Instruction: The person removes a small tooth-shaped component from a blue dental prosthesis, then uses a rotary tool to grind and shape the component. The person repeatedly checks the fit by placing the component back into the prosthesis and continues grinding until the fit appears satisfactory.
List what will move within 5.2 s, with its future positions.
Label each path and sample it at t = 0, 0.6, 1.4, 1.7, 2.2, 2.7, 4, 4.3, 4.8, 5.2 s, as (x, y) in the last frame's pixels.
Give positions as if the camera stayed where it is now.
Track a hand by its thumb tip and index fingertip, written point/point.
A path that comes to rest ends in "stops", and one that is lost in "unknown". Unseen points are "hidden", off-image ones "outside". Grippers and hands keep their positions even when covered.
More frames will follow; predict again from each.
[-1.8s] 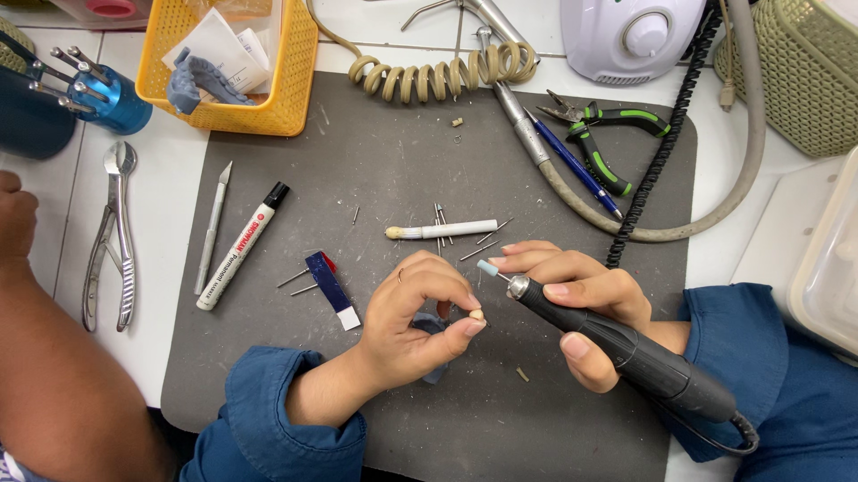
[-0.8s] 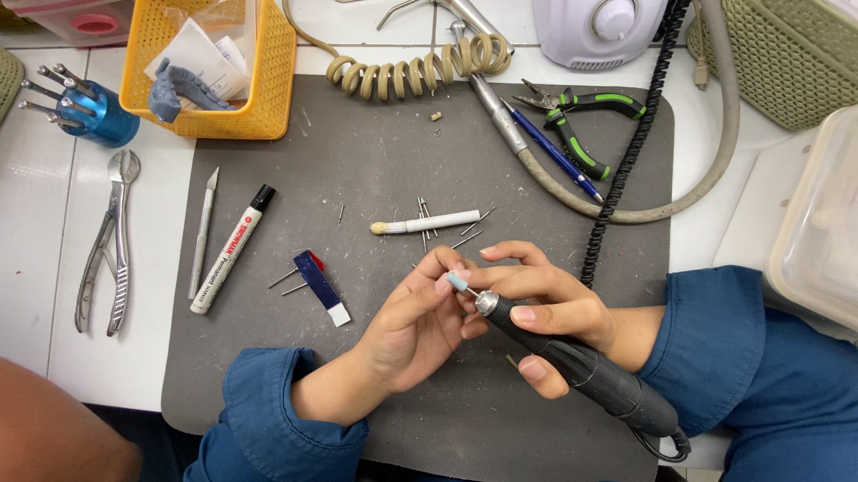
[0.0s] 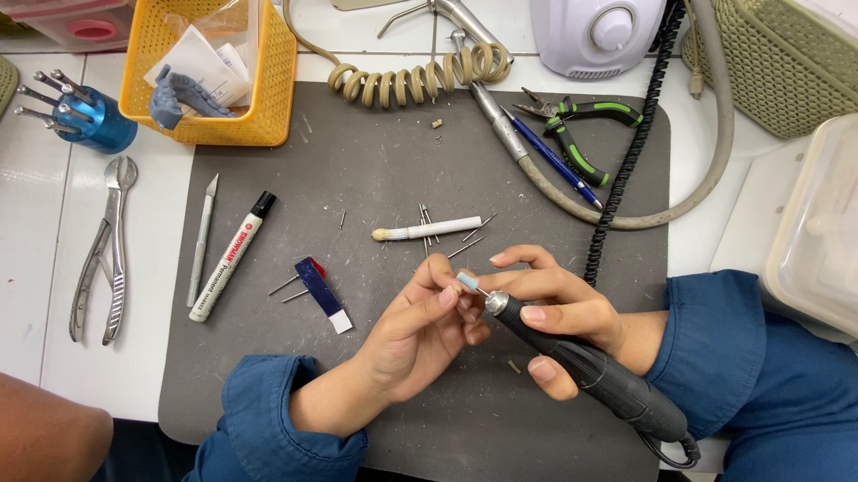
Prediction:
black rotary tool handpiece: (587, 364) (588, 364) (599, 352) (688, 335) (624, 371) (601, 376) (591, 377) (591, 368) (592, 359) (575, 292)
small tooth-shaped component: (457, 285) (456, 283) (464, 310) (473, 279) (473, 300) (472, 290) (476, 264) (483, 256) (491, 253) (455, 196)
left hand: (446, 287)/(443, 292) (448, 289)/(448, 289) (461, 301)/(462, 305) (465, 293)/(464, 292) (468, 300)/(462, 298) (466, 290)/(468, 285) (471, 268)/(471, 258) (474, 263)/(479, 254) (484, 259)/(491, 248) (464, 216)/(453, 205)
right hand: (533, 361)/(531, 318) (534, 364)/(535, 320) (546, 351)/(544, 305) (602, 334)/(644, 252) (562, 351)/(573, 316) (536, 358)/(548, 323) (522, 357)/(539, 324) (527, 343)/(545, 313) (532, 333)/(548, 302) (544, 257)/(560, 221)

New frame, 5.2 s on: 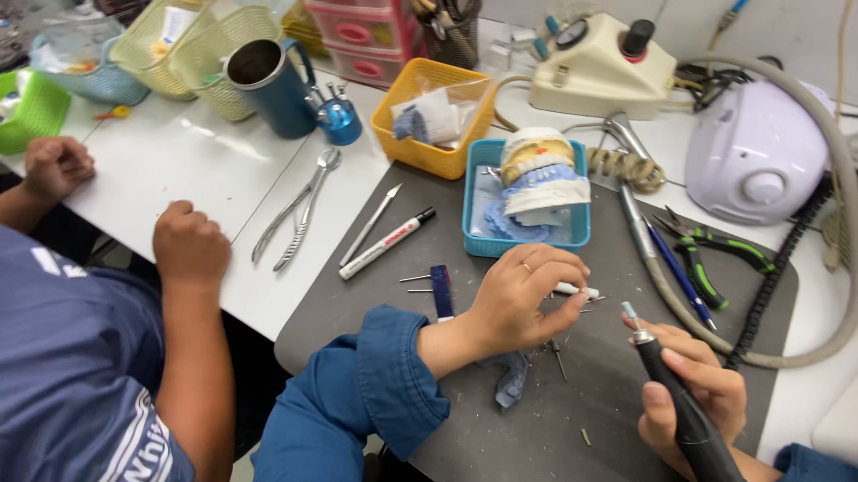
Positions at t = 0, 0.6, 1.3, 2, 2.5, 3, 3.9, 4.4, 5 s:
black rotary tool handpiece: (689, 418) (696, 350) (683, 300) (667, 339) (624, 354) (615, 388) (615, 400) stops
small tooth-shaped component: (585, 293) hidden hidden hidden (544, 230) hidden hidden hidden hidden
blue basket with articulated dental model: (527, 195) (527, 195) (527, 195) (527, 195) (527, 195) (527, 195) (554, 170) (550, 115) (323, 130)
left hand: (585, 312)/(581, 300) (559, 260)/(555, 249) (282, 92)/(277, 101) (467, 176)/(462, 166) (548, 234)/(542, 222) (525, 243)/(517, 236) (570, 257)/(555, 249) (613, 302)/(608, 291) (555, 317)/(560, 304)
right hand: (652, 379)/(680, 353) (664, 292)/(673, 285) (675, 269)/(684, 275) (646, 288)/(656, 276) (668, 305)/(655, 296) (673, 332)/(658, 313) (615, 231)/(624, 218) (592, 198)/(610, 188) (407, 189)/(412, 165)

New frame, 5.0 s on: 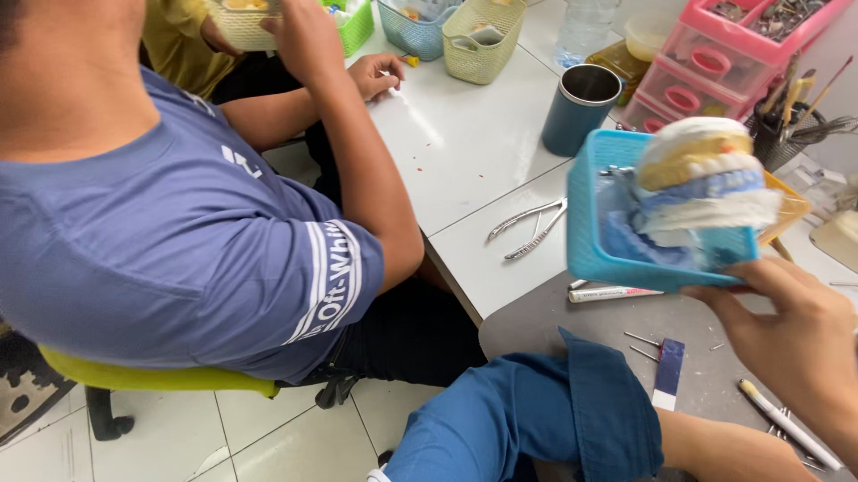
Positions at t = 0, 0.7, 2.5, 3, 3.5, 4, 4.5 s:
blue basket with articulated dental model: (664, 208) (500, 166) (485, 143) stops
pale green basket with yellow dental casts: (249, 23) (249, 23) (623, 22) outside (844, 327) outside outside
left hand: outside/(780, 480) (462, 191)/(464, 178) outside outside outside (779, 462)/(776, 452) (786, 433)/(786, 424)
right hand: (693, 291)/(715, 274) (518, 208)/(535, 199) (638, 94)/(632, 82) (839, 472)/(832, 455) (797, 383)/(804, 372) outside outside

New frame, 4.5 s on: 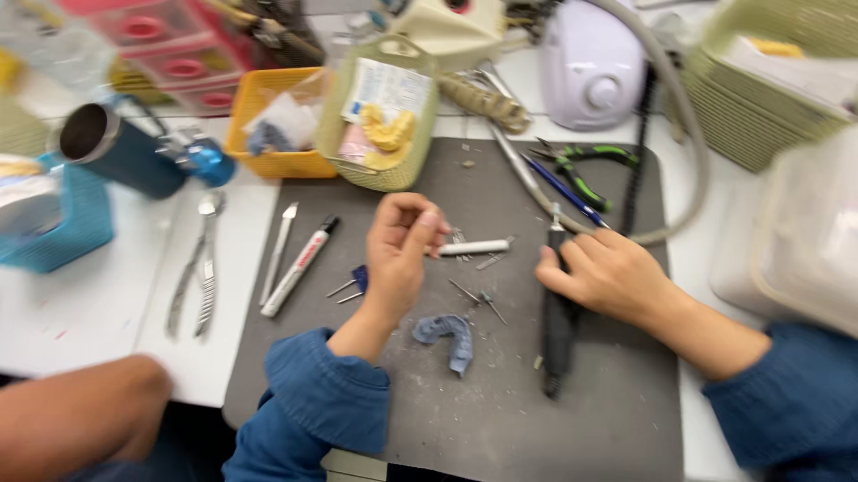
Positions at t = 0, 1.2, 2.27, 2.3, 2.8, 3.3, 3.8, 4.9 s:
black rotary tool handpiece: (558, 311) (558, 241) (595, 357) (595, 359) (585, 361) (582, 363) (580, 359) (575, 365)
left hand: (429, 216)/(427, 210) (452, 242)/(455, 238) (477, 299)/(480, 296) (477, 300)/(480, 295) (478, 302)/(479, 296) (478, 300)/(480, 296) (477, 299)/(479, 295) (471, 297)/(477, 296)
right hand: (558, 256)/(557, 259) (521, 231)/(535, 200) (537, 340)/(542, 300) (535, 340)/(540, 301) (522, 339)/(528, 302) (519, 340)/(526, 302) (518, 340)/(525, 302) (514, 348)/(523, 311)

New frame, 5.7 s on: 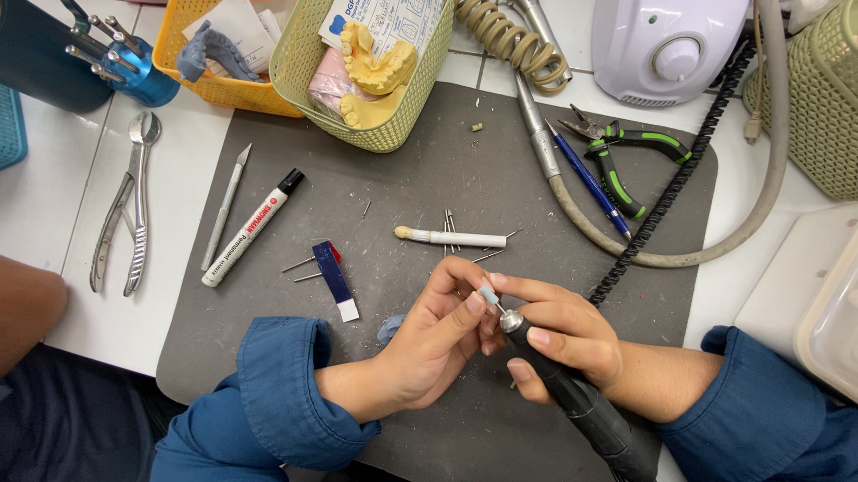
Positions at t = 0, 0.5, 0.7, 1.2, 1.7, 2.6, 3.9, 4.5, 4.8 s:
black rotary tool handpiece: (576, 395) (577, 398) (577, 397) (582, 395) (581, 398) (579, 402) (582, 379) (575, 365) (577, 376)
small tooth-shaped component: (483, 293) (483, 296) (483, 296) (484, 299) (484, 300) (482, 297) (495, 271) (497, 274) (494, 279)
left hand: (475, 296)/(483, 291) (477, 299)/(485, 294) (477, 299)/(485, 294) (478, 302)/(485, 294) (478, 302)/(484, 296) (477, 302)/(483, 296) (482, 274)/(493, 276) (495, 284)/(496, 269) (490, 285)/(499, 270)
right hand: (512, 358)/(535, 330) (512, 361)/(534, 335) (513, 361)/(535, 336) (517, 359)/(541, 330) (515, 362)/(539, 334) (511, 365)/(535, 341) (525, 355)/(543, 327) (523, 342)/(544, 313) (522, 357)/(543, 326)

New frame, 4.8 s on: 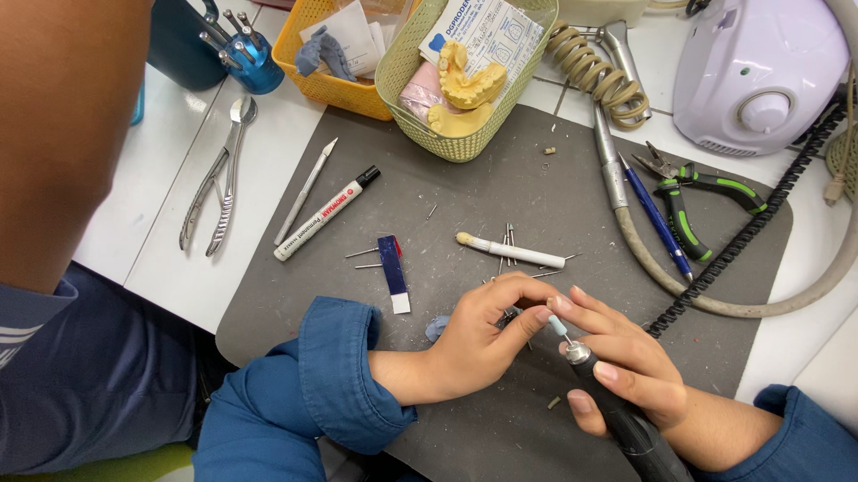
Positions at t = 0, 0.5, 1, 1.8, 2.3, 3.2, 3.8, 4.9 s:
black rotary tool handpiece: (627, 422) (628, 423) (625, 380) (635, 419) (653, 451) (651, 431) (640, 374) (686, 437)
small tooth-shaped component: (550, 309) (554, 313) (559, 286) (560, 307) (545, 330) (555, 322) (555, 286) (554, 323)
left hand: (545, 314)/(556, 302) (548, 319)/(561, 298) (552, 297)/(570, 270) (550, 314)/(568, 301) (545, 336)/(552, 326) (548, 327)/(554, 310) (550, 295)/(565, 289) (552, 329)/(567, 318)
right hand: (568, 392)/(599, 364) (572, 396)/(606, 374) (579, 367)/(611, 341) (581, 387)/(616, 365) (580, 398)/(615, 371) (588, 387)/(624, 359) (595, 361)/(629, 327) (604, 384)/(623, 354)

